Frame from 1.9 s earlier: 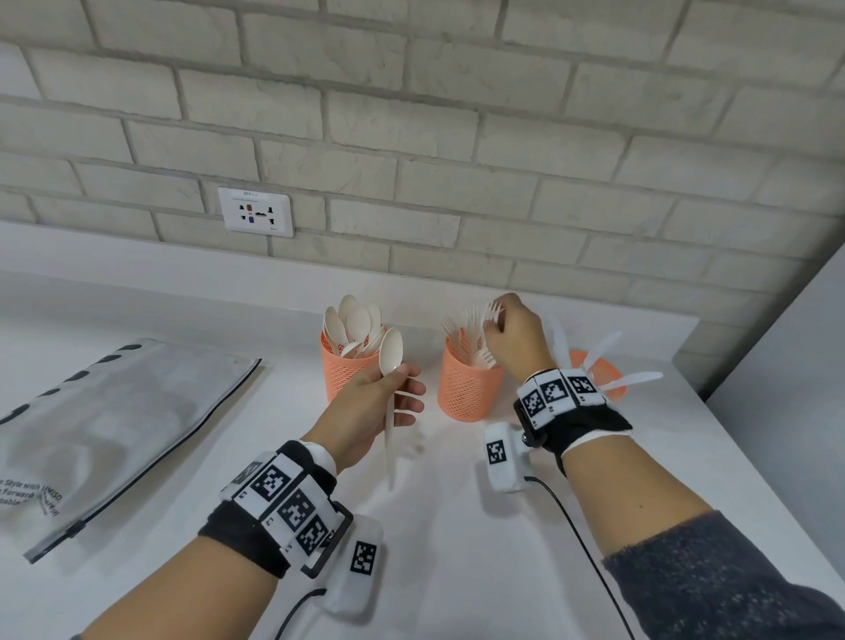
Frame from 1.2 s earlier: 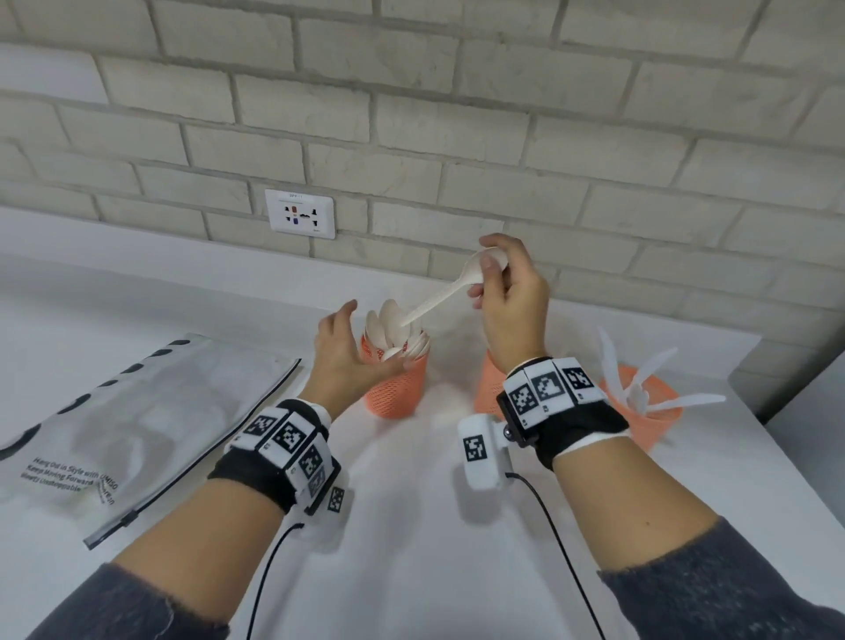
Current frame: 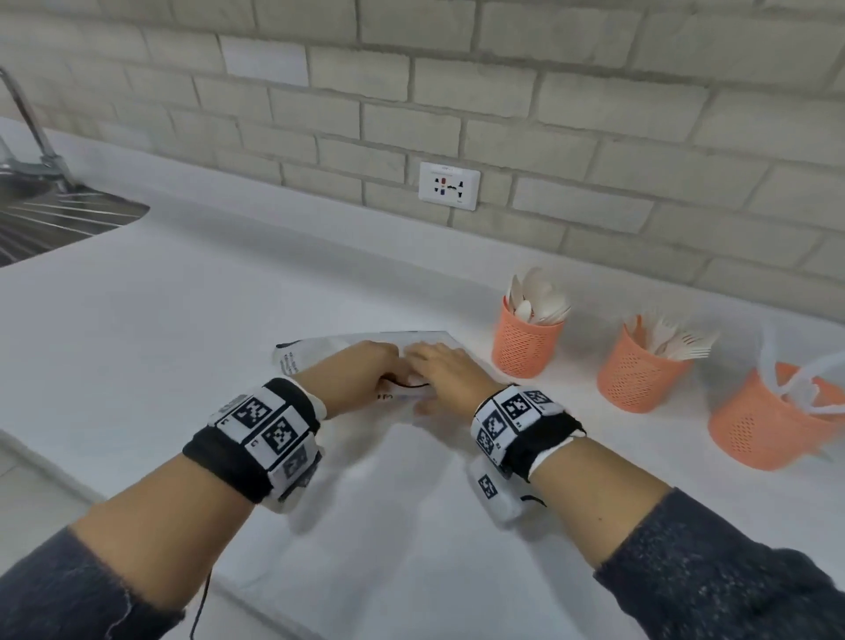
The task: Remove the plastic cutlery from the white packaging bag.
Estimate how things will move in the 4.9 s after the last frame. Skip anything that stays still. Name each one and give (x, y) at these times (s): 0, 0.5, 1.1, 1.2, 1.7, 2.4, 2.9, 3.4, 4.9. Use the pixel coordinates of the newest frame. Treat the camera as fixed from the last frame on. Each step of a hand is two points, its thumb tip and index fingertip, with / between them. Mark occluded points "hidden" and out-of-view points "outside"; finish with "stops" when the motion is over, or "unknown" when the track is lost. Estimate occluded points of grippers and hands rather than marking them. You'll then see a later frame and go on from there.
white zip packaging bag: (376, 356) (431, 418) (544, 445) (503, 439) (551, 455) (558, 463) (535, 456) (529, 451) (520, 484)
bunch of mixed plastic cutlery: hidden hidden hidden hidden hidden (524, 467) (509, 444) (499, 446) (670, 405)
left hand: (391, 381)/(399, 390) (386, 426)/(379, 416) (439, 463)/(429, 430) (409, 446)/(395, 422) (476, 469)/(460, 444) (466, 407)/(502, 418) (463, 454)/(522, 375) (443, 435)/(505, 371) (560, 471)/(517, 474)
right hand: (414, 411)/(396, 362) (495, 442)/(482, 436) (468, 473)/(481, 480) (522, 497)/(522, 489) (713, 517)/(706, 518) (564, 523)/(544, 513) (536, 492)/(532, 399) (531, 491)/(516, 431) (628, 424)/(626, 390)

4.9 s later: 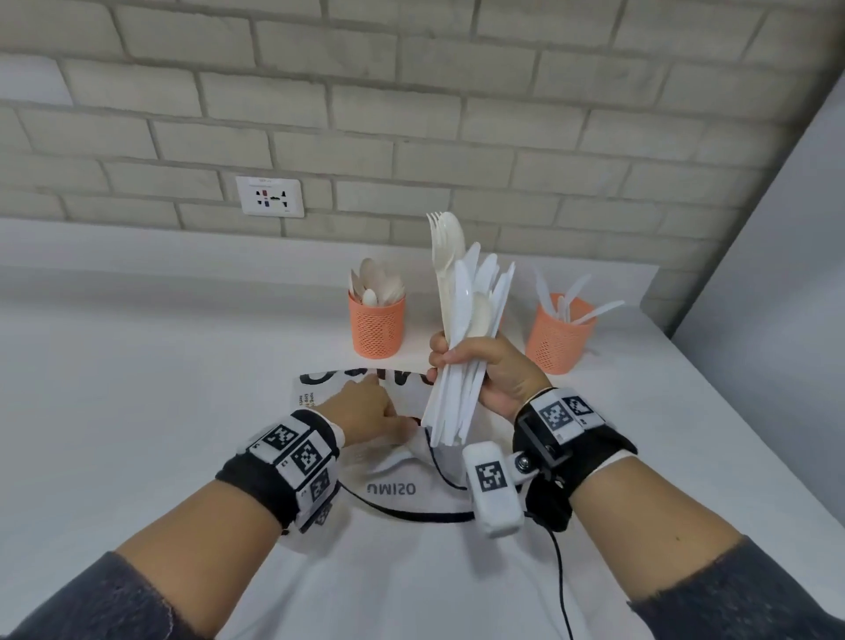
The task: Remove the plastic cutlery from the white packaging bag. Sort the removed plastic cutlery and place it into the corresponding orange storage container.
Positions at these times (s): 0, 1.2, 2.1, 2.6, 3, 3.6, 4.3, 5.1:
white zip packaging bag: (389, 446) (344, 432) (305, 409) stops
bunch of mixed plastic cutlery: (463, 337) (516, 330) (505, 328) (501, 329) (478, 319) (489, 344) (478, 324) (466, 311)
bunch of white plastic knives: hidden hidden hidden hidden (540, 323) (561, 310) (551, 285) (576, 284)
left hand: (415, 421)/(384, 438) (496, 351)/(459, 379) (531, 301)/(534, 308) (517, 297)/(518, 302) (496, 289)/(508, 302) (525, 343)/(522, 335) (510, 317)/(512, 312) (496, 295)/(488, 291)
right hand: (441, 360)/(435, 336) (498, 354)/(486, 329) (495, 323)/(476, 323) (511, 313)/(486, 322) (518, 311)/(503, 315) (538, 287)/(527, 297) (542, 291)/(538, 289) (566, 255)/(569, 255)

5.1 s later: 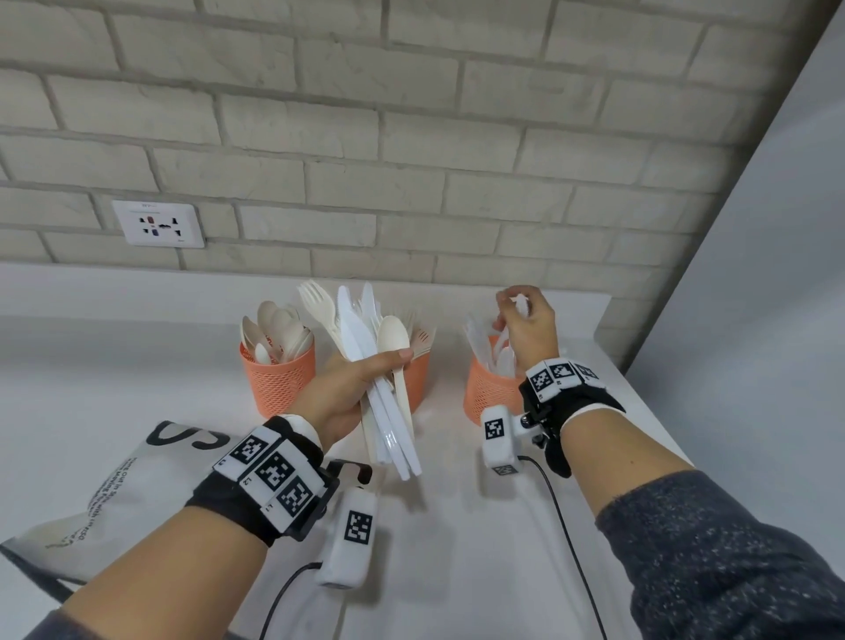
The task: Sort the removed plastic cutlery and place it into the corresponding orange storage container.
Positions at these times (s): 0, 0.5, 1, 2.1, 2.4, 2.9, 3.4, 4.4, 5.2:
bunch of mixed plastic cutlery: (374, 373) (372, 377) (367, 375) (374, 365) (379, 364) (378, 365) (382, 363) (324, 358) (296, 358)
bunch of white plastic knives: (510, 333) (490, 355) (490, 355) hidden hidden hidden hidden hidden hidden
pair of white plastic knives: hidden hidden hidden (520, 274) (542, 291) (504, 345) hidden hidden hidden
small bunch of white plastic knives: hidden hidden hidden hidden hidden hidden hidden (408, 392) (439, 400)
left hand: (409, 354)/(405, 344) (407, 350)/(402, 347) (392, 344)/(406, 351) (406, 362)/(403, 353) (416, 360)/(411, 349) (405, 375)/(410, 353) (412, 372)/(426, 351) (363, 340)/(373, 331) (322, 328)/(315, 323)
right hand: (501, 297)/(504, 296) (460, 281)/(463, 266) (374, 384)/(380, 364) (508, 284)/(499, 285) (515, 287)/(514, 306) (495, 312)/(488, 313) (398, 344)/(394, 342) (389, 410)/(380, 391) (412, 415)/(400, 402)

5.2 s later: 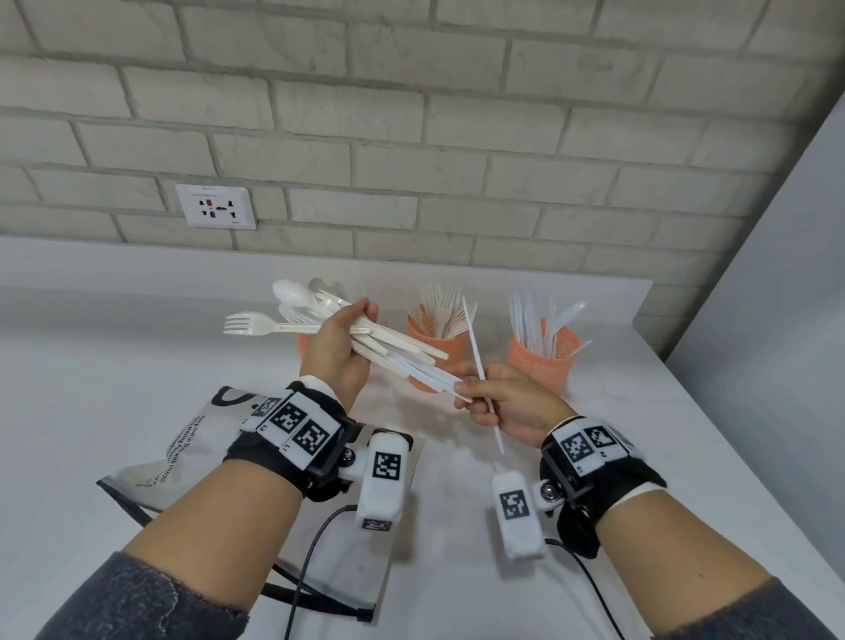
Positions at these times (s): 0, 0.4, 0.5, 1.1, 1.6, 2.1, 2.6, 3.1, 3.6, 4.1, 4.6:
bunch of mixed plastic cutlery: (346, 330) (344, 327) (346, 326) (300, 305) (373, 340) (346, 332) (347, 352) (402, 365) (422, 359) (417, 348) (442, 354)
small bunch of white plastic knives: (481, 373) (462, 391) (460, 393) (458, 396) (463, 367) (500, 349) (520, 347) (466, 350) (492, 349) (638, 242) (558, 322)
left hand: (371, 303)/(363, 298) (366, 304)/(354, 295) (368, 304)/(356, 294) (334, 291)/(323, 294) (420, 332)/(403, 329) (388, 330)/(383, 328) (384, 345)/(377, 343) (439, 379)/(438, 370) (462, 361)/(460, 352) (457, 343)/(451, 335) (482, 350)/(476, 340)
right hand: (454, 387)/(443, 374) (452, 402)/(446, 412) (448, 398)/(441, 411) (470, 425)/(466, 436) (460, 391)/(459, 392) (469, 376)/(462, 365) (465, 377)/(467, 376) (449, 342)/(436, 359) (471, 350)/(456, 344) (614, 240)/(613, 235) (546, 317)/(537, 317)

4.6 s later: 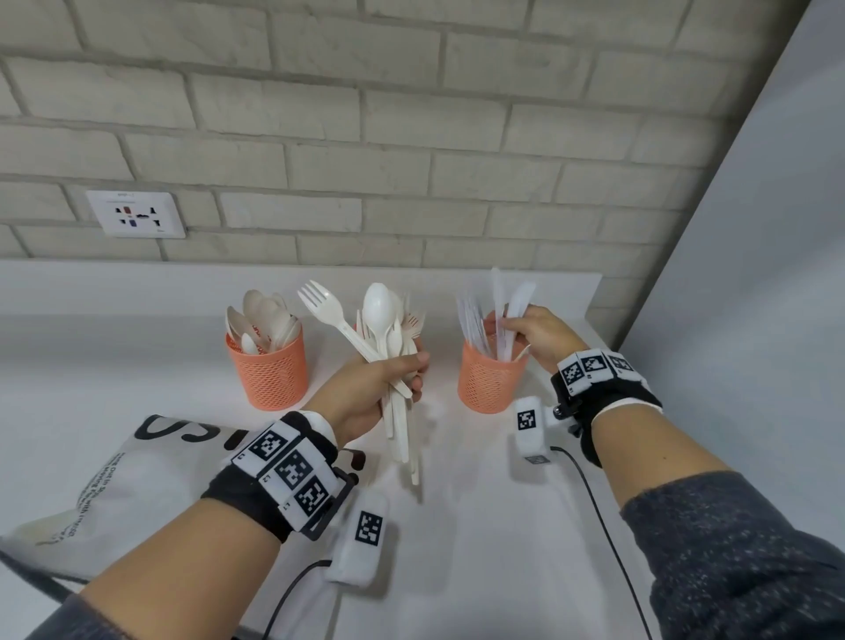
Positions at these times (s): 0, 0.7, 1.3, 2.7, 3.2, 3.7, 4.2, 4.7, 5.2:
bunch of mixed plastic cutlery: (387, 367) (373, 361) (352, 373) (345, 350) (338, 355) (369, 356) (405, 363) (394, 359) (363, 354)
small bunch of white plastic knives: (510, 323) (483, 334) hidden hidden hidden hidden hidden hidden hidden
white plastic knife: hidden hidden hidden (343, 331) (332, 332) (444, 298) (535, 309) (499, 332) hidden
left hand: (429, 360)/(422, 350) (410, 370)/(418, 360) (401, 369)/(393, 350) (377, 333)/(393, 344) (360, 322)/(380, 334) (398, 346)/(404, 350) (428, 355)/(429, 342) (422, 350)/(423, 341) (375, 325)/(403, 332)
right hand: (497, 319)/(488, 319) (359, 350)/(381, 345) (386, 313)/(387, 298) (351, 389)/(329, 384) (350, 356)/(354, 354) (462, 323)/(445, 308) (524, 330)/(526, 331) (534, 312)/(525, 282) (368, 364)/(374, 350)

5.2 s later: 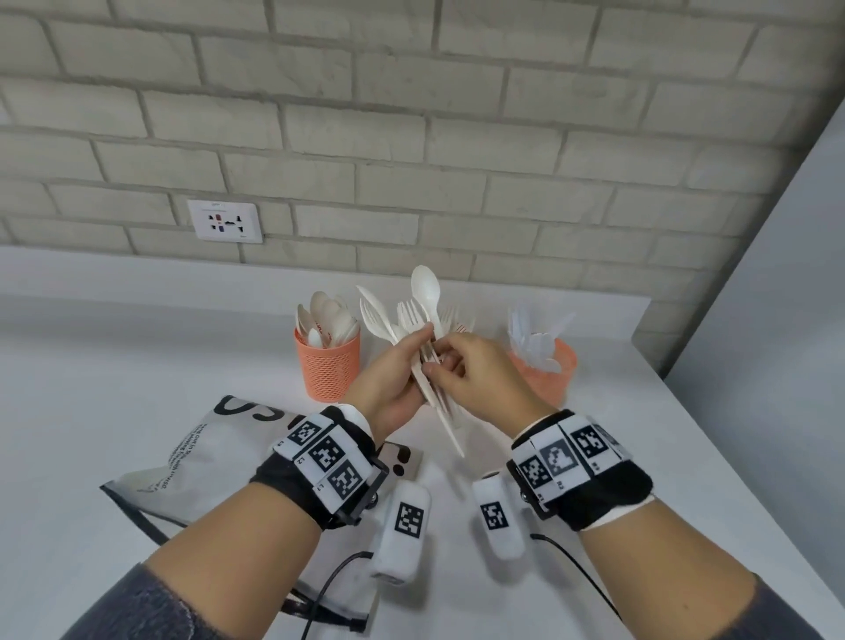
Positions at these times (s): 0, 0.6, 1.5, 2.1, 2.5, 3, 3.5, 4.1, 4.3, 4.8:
bunch of mixed plastic cutlery: (420, 352) (402, 361) (369, 348) (329, 339) (337, 327) (328, 326) (359, 309) (348, 273) (329, 289) (332, 304)
bunch of cream plastic forks: hidden hidden (377, 293) (466, 262) (445, 305) (429, 324) stops
left hand: (432, 327)/(457, 335) (420, 337)/(441, 337) (405, 368)/(388, 334) (351, 338)/(350, 319) (362, 335)/(359, 308) (346, 348)/(354, 320) (358, 335)/(363, 298) (334, 354)/(287, 290) (336, 343)/(291, 292) (334, 344)/(311, 326)
right hand: (424, 361)/(429, 350) (411, 346)/(404, 350) (373, 310)/(374, 311) (459, 241)/(462, 244) (418, 287)/(450, 273) (416, 263)/(458, 233) (345, 294)/(339, 299) (345, 247)/(346, 246) (314, 282)/(316, 278) (318, 283)/(336, 284)

